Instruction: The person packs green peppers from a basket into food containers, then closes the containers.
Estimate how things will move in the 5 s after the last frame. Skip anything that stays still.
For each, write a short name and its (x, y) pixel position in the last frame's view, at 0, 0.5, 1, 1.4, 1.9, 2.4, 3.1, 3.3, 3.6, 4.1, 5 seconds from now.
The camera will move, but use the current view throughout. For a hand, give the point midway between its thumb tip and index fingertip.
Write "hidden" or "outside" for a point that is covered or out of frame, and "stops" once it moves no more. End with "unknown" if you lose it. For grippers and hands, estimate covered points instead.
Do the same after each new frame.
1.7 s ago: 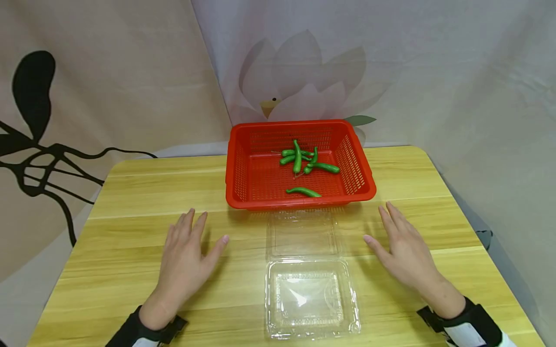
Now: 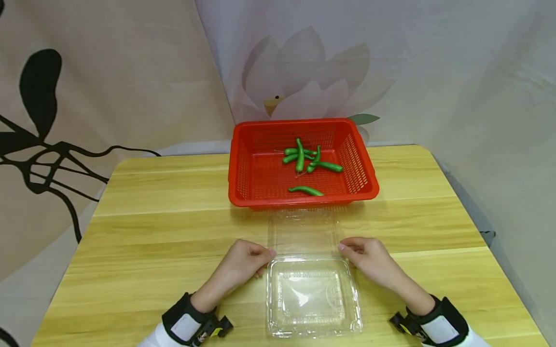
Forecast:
clear plastic clamshell container: (309, 271) (308, 274) (308, 278) (307, 278) (305, 273) (300, 263) (292, 257) (290, 256) (286, 255) stops
left hand: (271, 259) (271, 262) (267, 270) (267, 272) (267, 266) (265, 258) (262, 254) (259, 253) (255, 254) (252, 256) (251, 256)
right hand: (335, 246) (336, 252) (335, 258) (336, 262) (334, 255) (329, 246) (320, 235) (320, 234) (322, 232) (334, 206) (316, 161)

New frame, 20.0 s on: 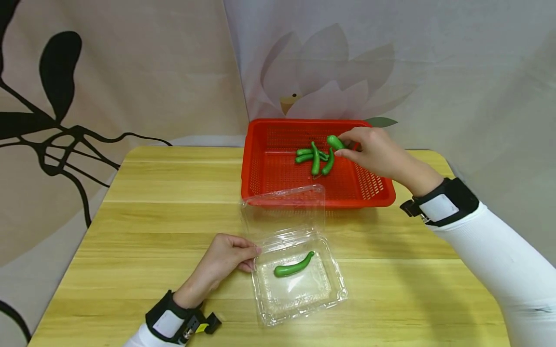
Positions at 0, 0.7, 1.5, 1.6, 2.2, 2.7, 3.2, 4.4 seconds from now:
green pepper: (338, 145) (342, 157) (300, 233) (294, 243) (287, 275) (286, 277) (286, 278) (296, 276)
right hand: (333, 151) (334, 165) (295, 239) (291, 246) (287, 279) (288, 281) (287, 280) (316, 160)

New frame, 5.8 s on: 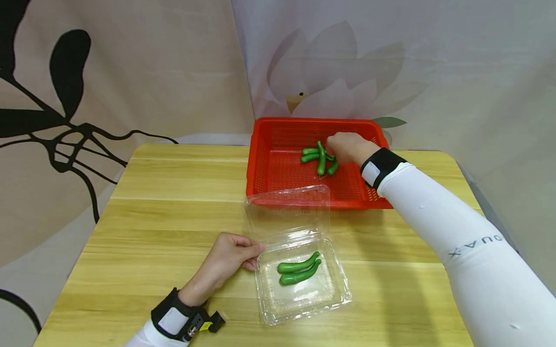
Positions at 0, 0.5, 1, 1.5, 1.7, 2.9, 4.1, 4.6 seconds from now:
pair of green peppers: (328, 163) (327, 163) (326, 162) (330, 160) (330, 162) (325, 171) (331, 153) (335, 149)
right hand: (335, 159) (332, 169) (332, 169) (334, 166) (335, 169) (326, 174) (331, 160) (328, 156)

